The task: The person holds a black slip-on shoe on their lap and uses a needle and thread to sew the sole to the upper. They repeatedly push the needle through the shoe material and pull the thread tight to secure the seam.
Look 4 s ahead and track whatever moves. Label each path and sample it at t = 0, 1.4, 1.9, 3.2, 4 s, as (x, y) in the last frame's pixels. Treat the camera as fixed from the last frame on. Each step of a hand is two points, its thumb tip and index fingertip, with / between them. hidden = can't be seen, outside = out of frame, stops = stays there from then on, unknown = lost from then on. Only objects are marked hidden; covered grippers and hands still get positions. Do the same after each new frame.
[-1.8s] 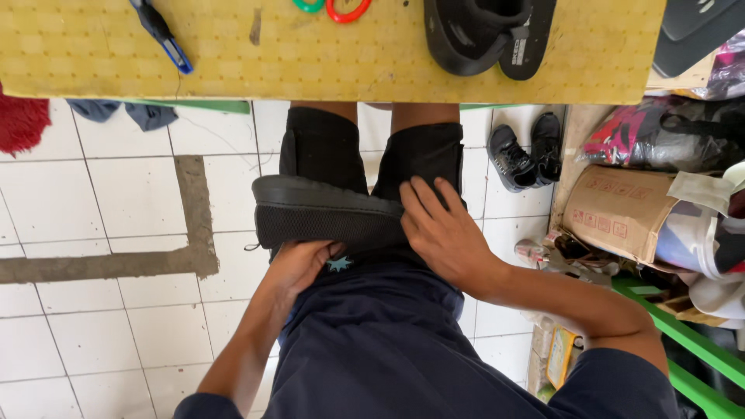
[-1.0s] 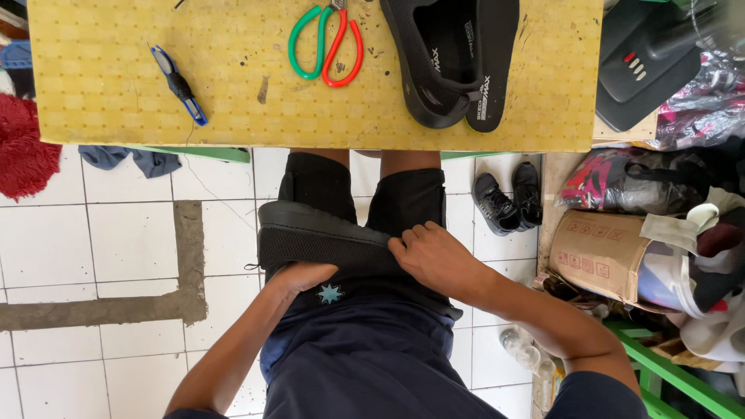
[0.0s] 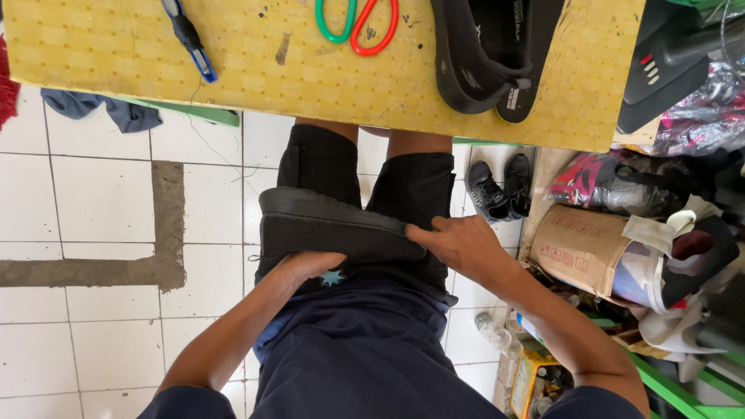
sewing awl needle with thread: hidden hidden (465, 245) (438, 244) (439, 244)
left hand: (341, 250)/(349, 247) (322, 251)/(313, 259) (326, 258)/(313, 267) (323, 262)/(322, 275) (314, 262)/(331, 263)
right hand: (433, 234)/(414, 235) (420, 231)/(404, 222) (462, 256)/(458, 265) (406, 250)/(443, 257) (412, 250)/(427, 240)

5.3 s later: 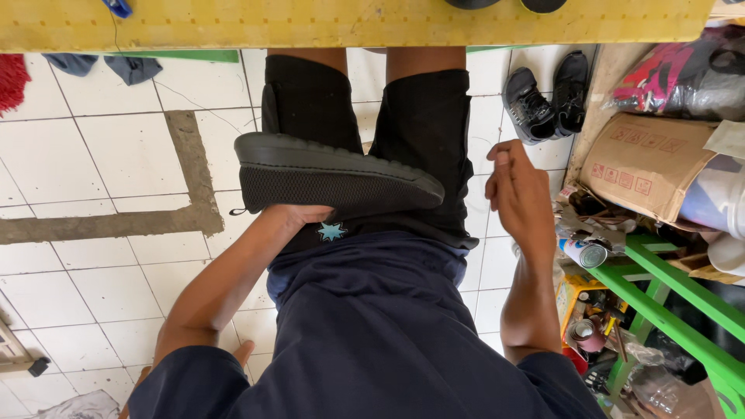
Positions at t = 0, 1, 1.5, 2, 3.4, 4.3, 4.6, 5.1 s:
sewing awl needle with thread: (497, 175) (442, 194) (443, 195) (425, 195) hidden hidden hidden hidden
left hand: (300, 225)/(317, 222) (305, 225)/(316, 225) (305, 227)/(314, 228) (302, 229)/(310, 231) (327, 212)/(331, 217) (317, 191)/(324, 189) (324, 187)/(327, 185) (309, 191)/(305, 192)
right hand: (506, 159)/(494, 163) (442, 197)/(430, 192) (439, 195)/(429, 196) (427, 198)/(438, 207) (416, 199)/(420, 200) (420, 202)/(425, 201) (432, 193)/(433, 193) (432, 194)/(430, 192)

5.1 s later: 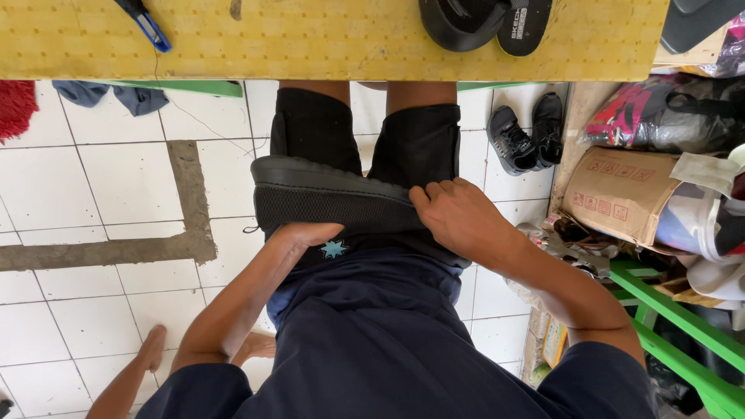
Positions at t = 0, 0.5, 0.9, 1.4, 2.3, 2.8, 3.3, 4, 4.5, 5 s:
sewing awl needle with thread: hidden hidden hidden (466, 207) (461, 209) (468, 199) (471, 215) (459, 234) (496, 225) hidden
left hand: (312, 211)/(308, 211) (318, 216)/(309, 218) (331, 221)/(319, 225) (334, 226)/(320, 233) (336, 215)/(328, 235) (324, 225)/(326, 219) (321, 223)/(319, 223) (322, 228)/(326, 224) (324, 210)/(331, 211) (330, 207)/(331, 210)
right hand: (430, 209)/(427, 207) (440, 199)/(433, 205) (437, 205)/(426, 206) (464, 203)/(456, 213) (470, 199)/(464, 206) (475, 188)/(470, 194) (472, 192)/(467, 200) (448, 241)/(431, 222) (480, 250)/(468, 201) (527, 210)/(531, 188)

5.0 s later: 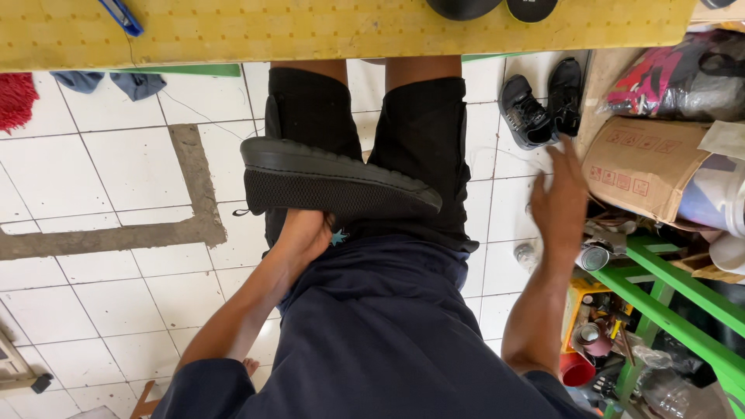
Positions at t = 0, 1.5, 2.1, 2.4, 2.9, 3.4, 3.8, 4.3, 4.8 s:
black slip-on shoe: (332, 182) (324, 168) (333, 177) (331, 172) (333, 169) (333, 170) (331, 169) stops
sewing awl needle with thread: hidden (440, 186) (454, 206) (446, 189) (446, 193) (451, 182) (451, 182) (449, 184) (446, 190)
left hand: (330, 190)/(331, 194) (328, 200)/(336, 202) (332, 213)/(350, 204) (332, 214)/(351, 205) (319, 225)/(342, 213) (310, 232)/(334, 219) (314, 225)/(339, 212) (315, 225)/(339, 210) (323, 227)/(351, 205)
right hand: (541, 188)/(546, 164) (403, 194)/(443, 204) (422, 220)/(437, 217) (421, 192)/(427, 176) (420, 185)/(418, 178) (423, 188)/(434, 171) (418, 190)/(445, 194) (420, 187)/(438, 184) (417, 194)/(433, 189)

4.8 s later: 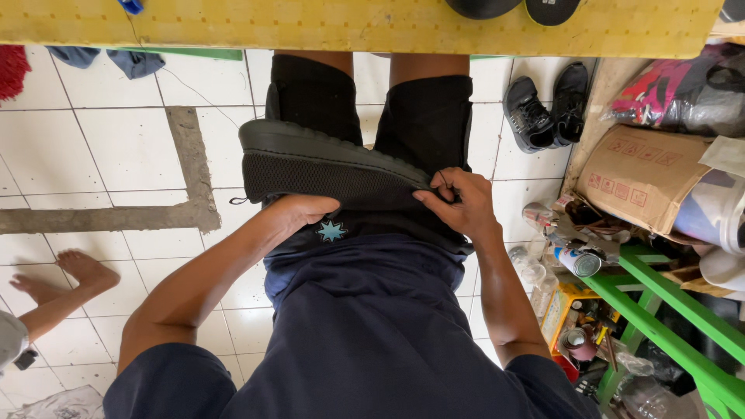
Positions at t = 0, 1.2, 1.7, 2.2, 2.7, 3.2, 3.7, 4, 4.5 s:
black slip-on shoe: (328, 168) (331, 172) (333, 173) (334, 172) (332, 174) (333, 178) (336, 182) (332, 180) (332, 177)
sewing awl needle with thread: (448, 193) (459, 204) (458, 199) (458, 198) (443, 195) (447, 188) (435, 199) (428, 201) hidden
left hand: (321, 223)/(351, 202) (302, 218)/(333, 211) (308, 221)/(335, 219) (315, 221)/(337, 224) (315, 223)/(335, 229) (317, 235)/(334, 244) (337, 220)/(351, 232) (340, 216)/(351, 228) (333, 203)/(332, 196)
right hand: (418, 196)/(435, 192) (445, 201)/(434, 194) (448, 194)/(436, 191) (448, 194)/(434, 191) (434, 195)/(432, 200) (436, 199)/(433, 205) (423, 206)/(428, 207) (417, 204)/(424, 206) (427, 201)/(431, 204)

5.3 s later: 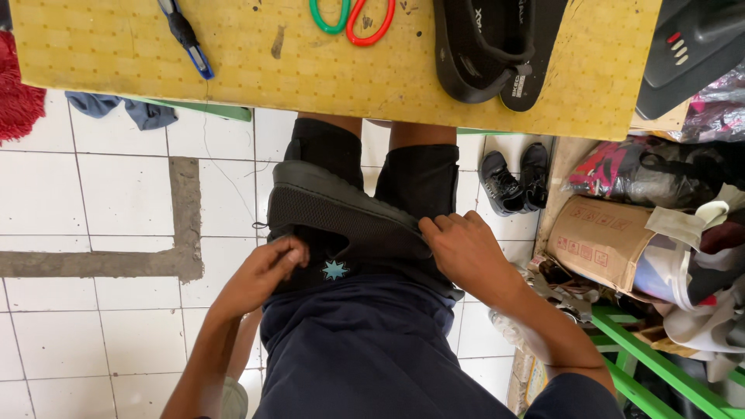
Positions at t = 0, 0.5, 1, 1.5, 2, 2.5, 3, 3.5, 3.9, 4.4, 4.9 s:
black slip-on shoe: (343, 214) (340, 217) (345, 213) (342, 213) (342, 221) (344, 217) (343, 219) (337, 223) (332, 226) (312, 235) (312, 237)
sewing awl needle with thread: hidden hidden hidden hidden hidden hidden hidden (475, 237) (456, 245) (436, 252) (439, 237)
left hand: (299, 256)/(302, 262) (335, 244)/(338, 248) (335, 237)/(336, 235) (314, 243)/(313, 242) (311, 250)/(308, 250) (312, 254)/(305, 255) (314, 257)/(304, 260) (325, 261)/(313, 267) (327, 263)/(312, 271) (322, 269)/(310, 285) (321, 277)/(315, 274)
right hand: (428, 240)/(431, 240) (429, 250)/(427, 247) (431, 248)/(430, 243) (433, 245)/(431, 242) (434, 246)/(434, 245) (441, 239)/(430, 235) (435, 240)/(427, 238) (478, 231)/(470, 241) (467, 231)/(459, 239) (445, 237)/(439, 248) (443, 225)/(442, 237)

